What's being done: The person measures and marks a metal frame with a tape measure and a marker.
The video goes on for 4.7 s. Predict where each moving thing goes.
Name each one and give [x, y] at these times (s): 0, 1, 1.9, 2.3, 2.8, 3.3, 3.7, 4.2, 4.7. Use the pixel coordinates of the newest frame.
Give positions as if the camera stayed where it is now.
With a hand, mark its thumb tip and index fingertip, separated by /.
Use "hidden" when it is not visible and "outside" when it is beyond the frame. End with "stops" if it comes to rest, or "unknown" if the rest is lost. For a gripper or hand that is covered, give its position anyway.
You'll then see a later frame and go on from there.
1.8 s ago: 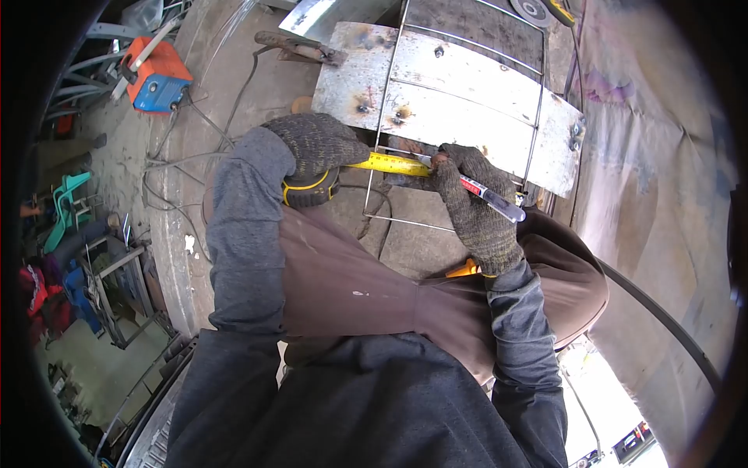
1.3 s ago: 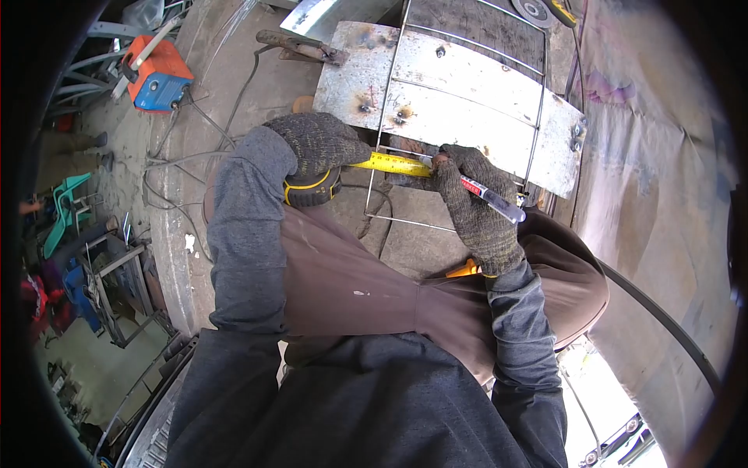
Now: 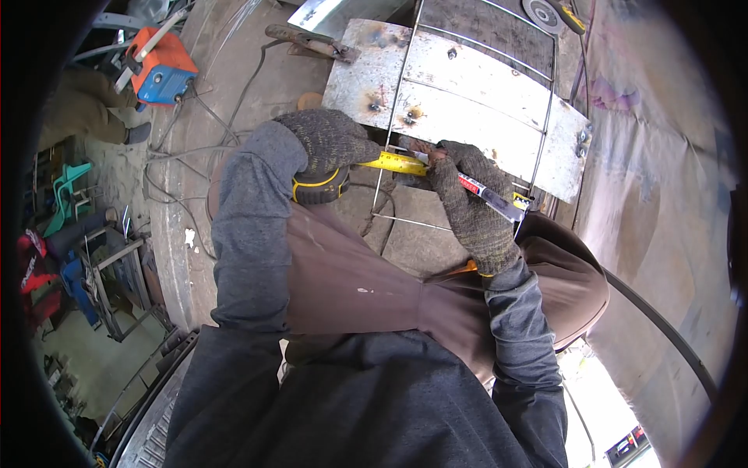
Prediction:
yellow and black tape measure: [319, 186] hidden [321, 186] [322, 187] [321, 187] [308, 142] [319, 102] [344, 42] [343, 44]
marker with red label: [473, 186] [470, 186] [473, 185] [473, 185] [498, 177] [649, 209] [643, 164] [631, 122] [612, 97]
right hand: [436, 164]/[439, 158] [432, 170]/[434, 161] [437, 163]/[439, 159] [436, 162]/[440, 157] [462, 155]/[459, 148] [643, 168]/[635, 157] [637, 130]/[618, 123] [620, 92]/[606, 91] [594, 67]/[586, 63]

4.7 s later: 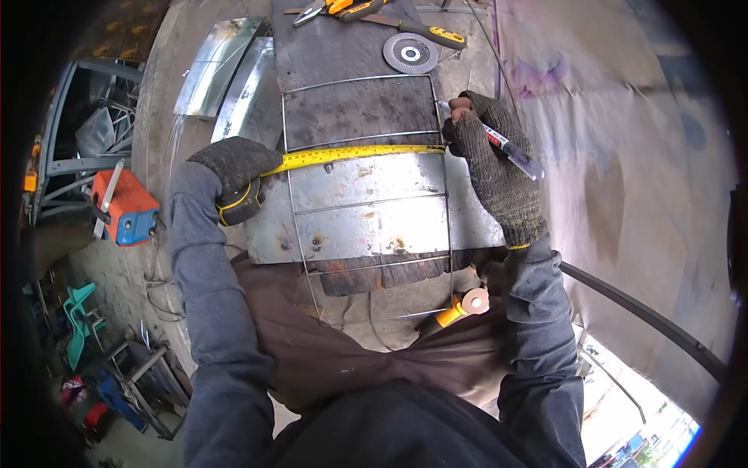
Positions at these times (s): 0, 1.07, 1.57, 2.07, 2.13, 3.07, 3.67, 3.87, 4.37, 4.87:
marker with red label: [494, 138] [469, 141] [471, 139] [471, 139] [471, 138] [488, 131] [480, 126] stops
left hand: [275, 169]/[271, 171] [266, 162]/[269, 164] [261, 170]/[265, 170] [250, 171]/[262, 166] [257, 171]/[270, 165] [253, 176]/[267, 167] [245, 179]/[266, 167] [243, 180]/[263, 167] [253, 176]/[264, 166] [271, 165]/[270, 139]
right hand: [458, 118]/[455, 108] [436, 121]/[430, 113] [437, 120]/[431, 113] [435, 120]/[429, 110] [436, 120]/[430, 111] [452, 115]/[447, 115] [447, 115]/[448, 117] [445, 116]/[447, 114] [448, 113]/[444, 115] [446, 109]/[443, 114]

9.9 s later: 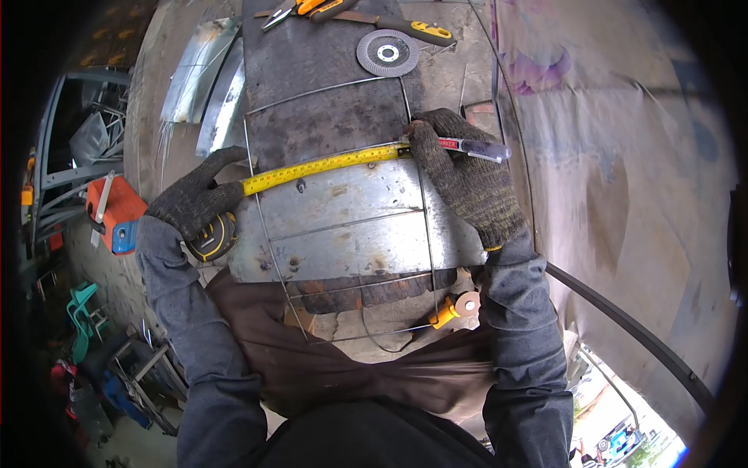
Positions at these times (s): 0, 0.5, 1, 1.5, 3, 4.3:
marker with red label: [453, 145] [445, 151] [443, 148] [443, 148] [440, 150] [427, 150]
right hand: [415, 132]/[418, 130] [405, 141]/[409, 136] [402, 141]/[406, 135] [403, 140]/[407, 134] [399, 141]/[403, 132] [387, 147]/[390, 136]

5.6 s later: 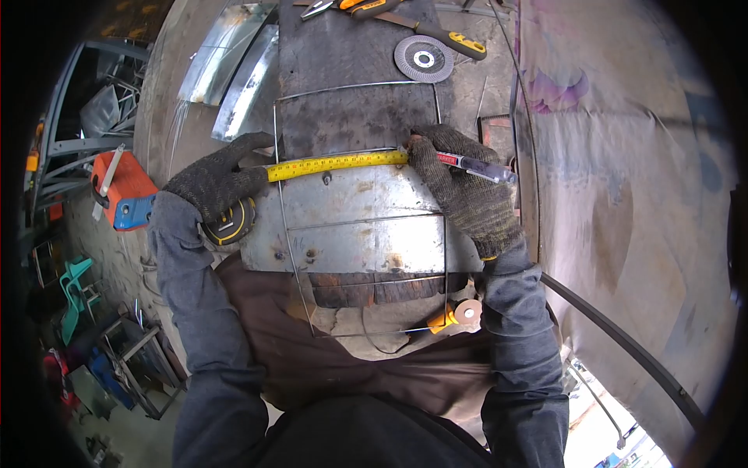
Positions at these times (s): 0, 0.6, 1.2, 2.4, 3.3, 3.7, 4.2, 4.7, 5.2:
marker with red label: [456, 161] [442, 161] [442, 160] [431, 166] [427, 164] [429, 164] [413, 165] stops
right hand: [412, 151]/[415, 141] [401, 151]/[406, 143] [405, 151]/[407, 144] [388, 155]/[394, 149] [386, 156]/[388, 147] [387, 153]/[389, 145] [371, 158]/[376, 149] stops

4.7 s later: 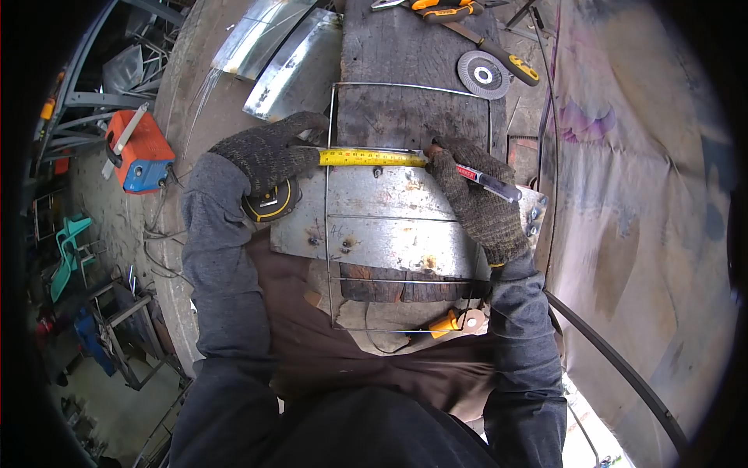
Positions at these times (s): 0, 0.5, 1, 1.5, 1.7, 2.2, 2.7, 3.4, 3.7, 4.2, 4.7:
marker with red label: [470, 174] [470, 174] [464, 174] [454, 171] [455, 169] [457, 169] [456, 168] [459, 168] [453, 168] [442, 165] [442, 166]
right hand: [436, 165]/[433, 151] [435, 163]/[435, 152] [429, 170]/[419, 146] [416, 162]/[412, 146] [415, 158]/[414, 144] [419, 155]/[419, 147] [421, 157]/[419, 148] [420, 158]/[418, 150] [414, 158]/[410, 144] [405, 159]/[400, 143] [403, 156]/[400, 147]

